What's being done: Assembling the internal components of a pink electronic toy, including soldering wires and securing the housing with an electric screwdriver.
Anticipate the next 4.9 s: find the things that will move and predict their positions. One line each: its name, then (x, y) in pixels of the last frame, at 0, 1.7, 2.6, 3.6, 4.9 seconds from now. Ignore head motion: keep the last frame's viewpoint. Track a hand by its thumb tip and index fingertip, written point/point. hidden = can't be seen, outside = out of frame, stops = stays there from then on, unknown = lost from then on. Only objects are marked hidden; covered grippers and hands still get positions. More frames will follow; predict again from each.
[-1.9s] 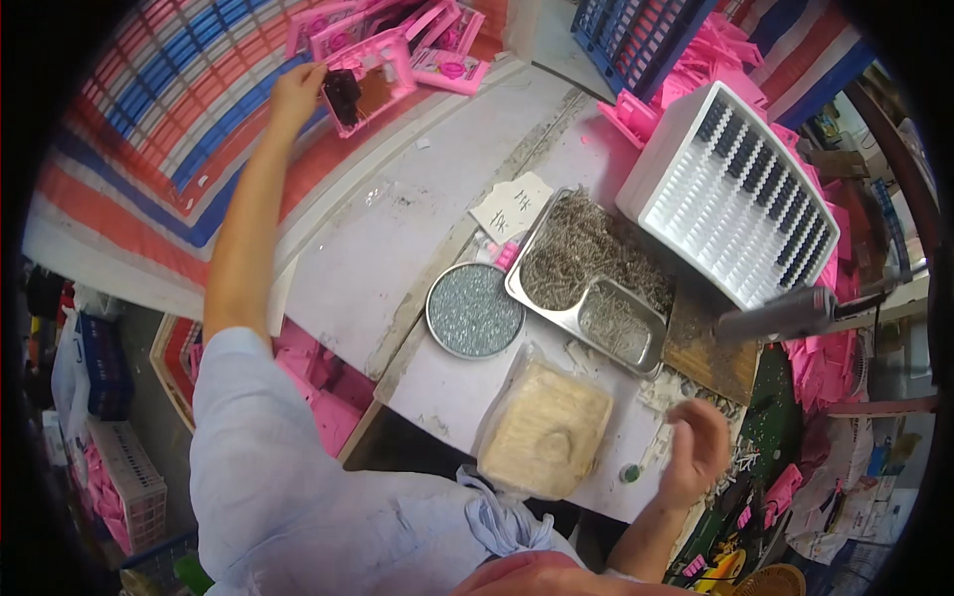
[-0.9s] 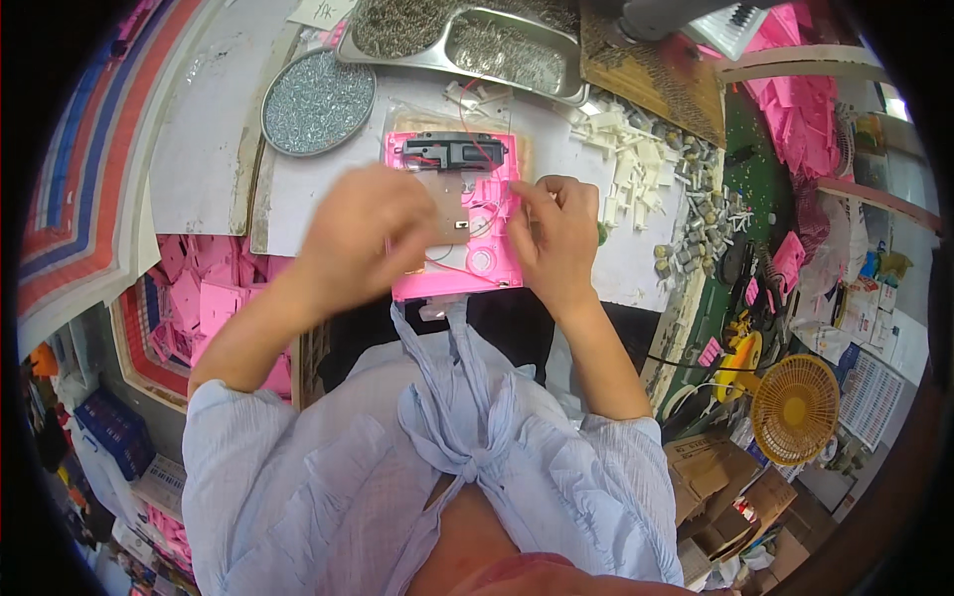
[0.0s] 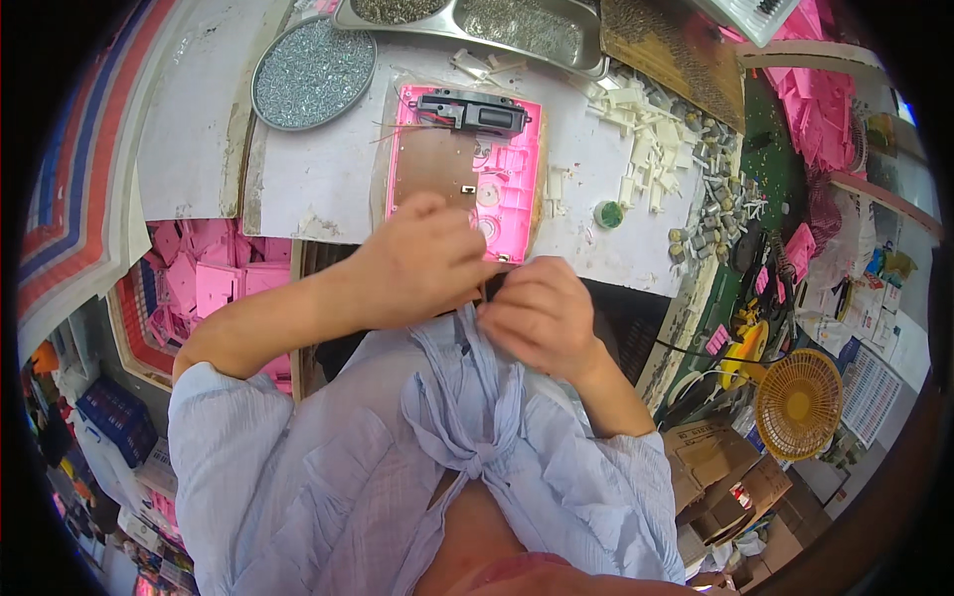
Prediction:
white plastic slider: hidden hidden hidden (661, 200) (586, 276)
left hand: (463, 297)/(486, 264) (403, 282)/(399, 267) (398, 272)/(405, 254) (559, 42)/(554, 34) (495, 188)/(490, 165)

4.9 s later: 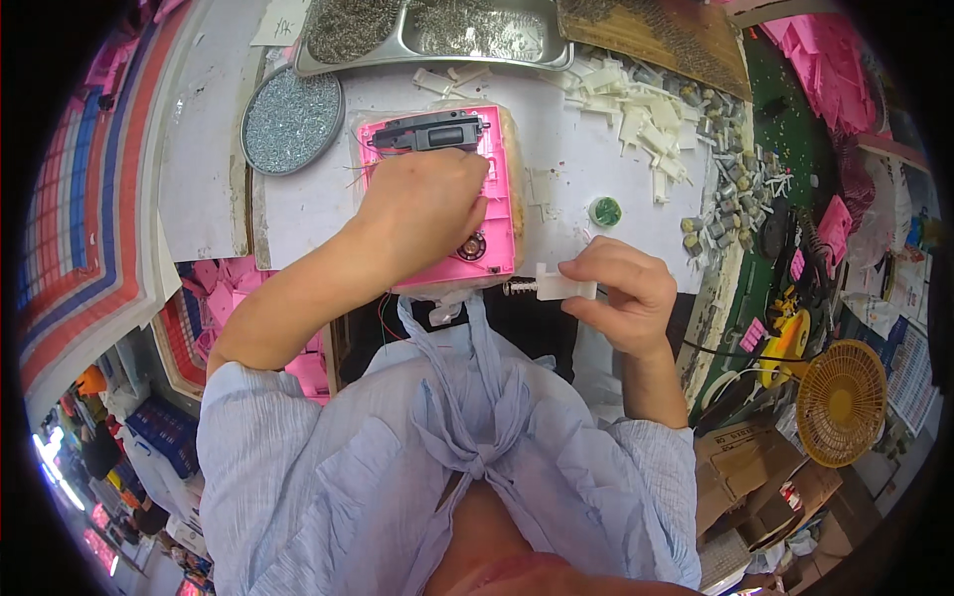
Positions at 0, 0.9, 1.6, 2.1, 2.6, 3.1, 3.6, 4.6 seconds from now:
white plastic slider: (562, 285) (498, 209) (485, 208) (472, 208) (486, 208) stops
small grey push button: hidden (688, 243) (688, 243) (688, 243) (700, 249) (623, 239) (690, 246) (648, 219)
left hand: (479, 200)/(473, 176) (436, 197)/(433, 188) (448, 194)/(443, 189) (447, 194)/(440, 188) (425, 201)/(431, 180) (602, 223)/(564, 228) (677, 81)/(660, 67) (597, 57)/(590, 46)
right hand: (558, 304)/(564, 266) (520, 220)/(515, 192) (503, 222)/(503, 194) (492, 225)/(488, 200) (690, 239)/(698, 221) (593, 248)/(608, 209) (663, 270)/(669, 211) (631, 237)/(634, 202)

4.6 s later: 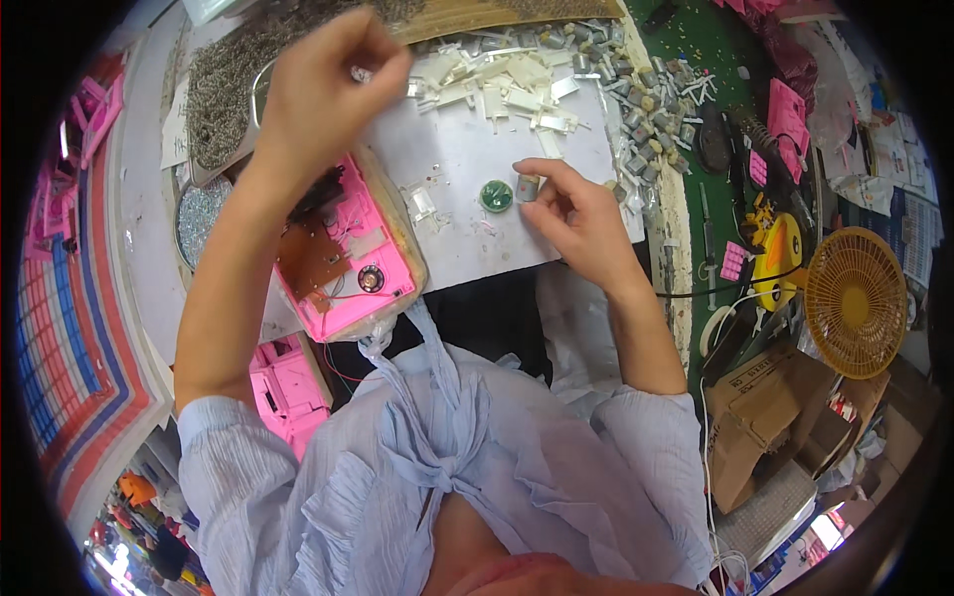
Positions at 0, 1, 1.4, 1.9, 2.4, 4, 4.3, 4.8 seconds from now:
small grey push button: (528, 186) (386, 260) (390, 277) (370, 301) (366, 292) (349, 199) (347, 203) (349, 221)
left hand: (397, 60)/(392, 52) (390, 279)/(373, 238) (390, 289)/(374, 263) (377, 304)/(370, 296) (366, 295)/(355, 288) (368, 276)/(364, 256) (367, 280)/(363, 262) (370, 276)/(361, 253)
right hand: (533, 210)/(522, 173) (410, 276)/(388, 231) (416, 286)/(394, 251) (410, 311)/(382, 295) (406, 301)/(384, 288) (375, 207)/(363, 181) (373, 208)/(359, 185) (387, 217)/(361, 216)

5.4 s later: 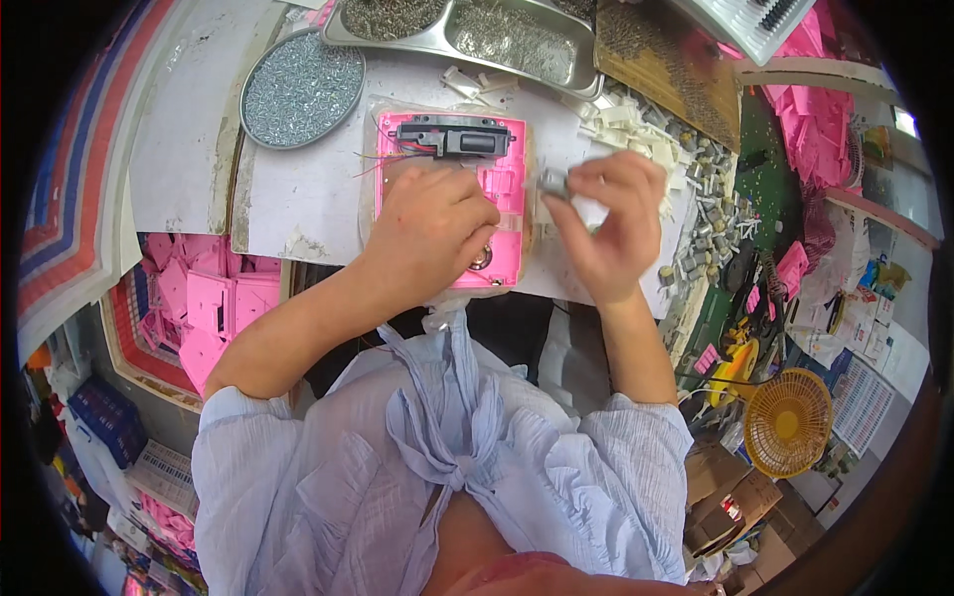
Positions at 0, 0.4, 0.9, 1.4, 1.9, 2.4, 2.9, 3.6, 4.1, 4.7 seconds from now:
small grey push button: (555, 183) (504, 178) (504, 182) hidden hidden hidden (496, 181) stops
black soldering iron: hidden hidden hidden hidden hidden hidden (744, 297) (736, 313) (581, 282) (577, 278)
left hand: (481, 236)/(489, 221) (467, 258)/(478, 244) (396, 183)/(389, 158) (407, 200)/(402, 187) (418, 207)/(432, 158) (485, 168)/(491, 169) (476, 183)/(475, 170) (479, 202)/(480, 185) (481, 194)/(487, 181) unknown
right hand: (542, 203)/(564, 184) (504, 193)/(518, 168) (510, 199)/(514, 172) (440, 182)/(431, 164) (474, 183)/(472, 168) (499, 186)/(511, 171) (761, 323)/(762, 314) (735, 338)/(745, 324) (566, 285)/(588, 268) (562, 277)/(580, 261)

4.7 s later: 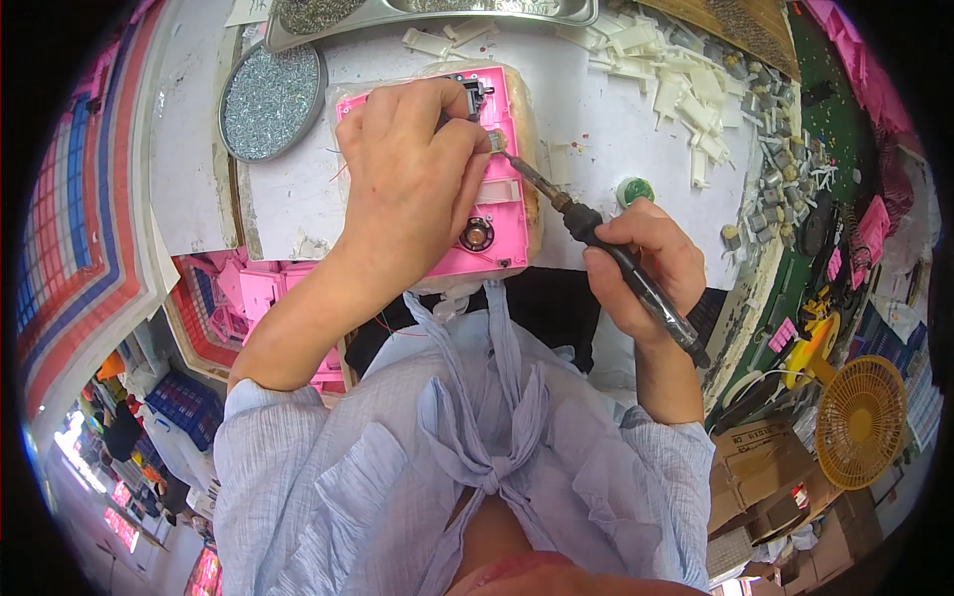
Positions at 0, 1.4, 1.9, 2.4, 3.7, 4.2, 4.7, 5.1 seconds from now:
black soldering iron: (608, 249) (629, 251) (612, 240) (593, 240) (630, 218) (624, 176) (490, 87) (496, 86)
right hand: (584, 250)/(602, 230) (607, 250)/(635, 231) (587, 242)/(614, 222) (567, 237)/(586, 224) (603, 222)/(631, 208) (587, 196)/(618, 157) (426, 120)/(417, 32) (430, 122)/(431, 38)

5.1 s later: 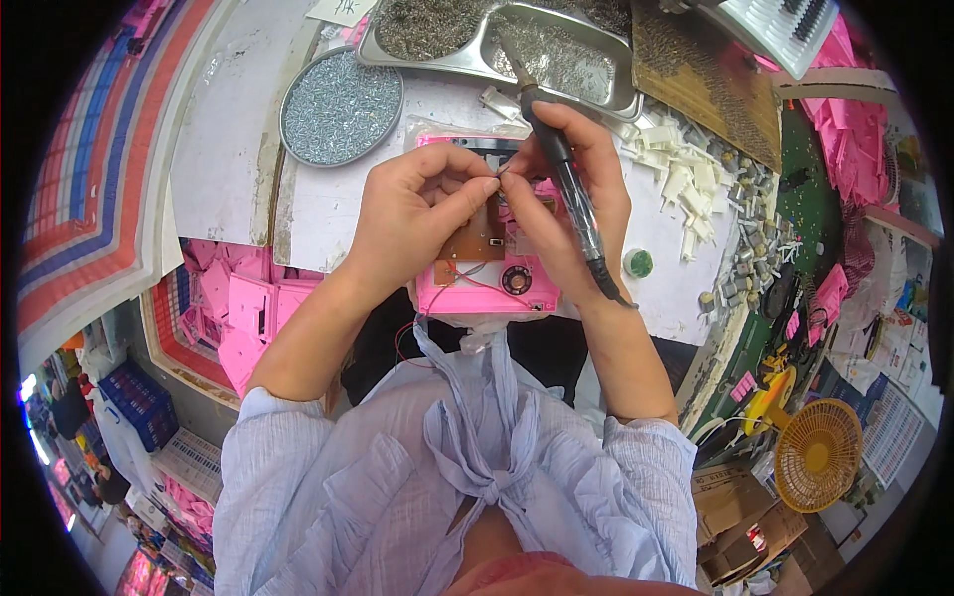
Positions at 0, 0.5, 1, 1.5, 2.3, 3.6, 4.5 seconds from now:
black soldering iron: (558, 159) (558, 163) (655, 205) (605, 268) (592, 271) (606, 266) (561, 216)
left hand: (486, 185)/(486, 180) (492, 183)/(490, 181) (481, 192)/(470, 182) stops
right hand: (508, 178)/(533, 110) (516, 181)/(533, 122) (622, 211)/(656, 176) (585, 273)/(601, 244) (570, 267)/(581, 240) (583, 264)/(590, 235) (520, 242)/(543, 197)

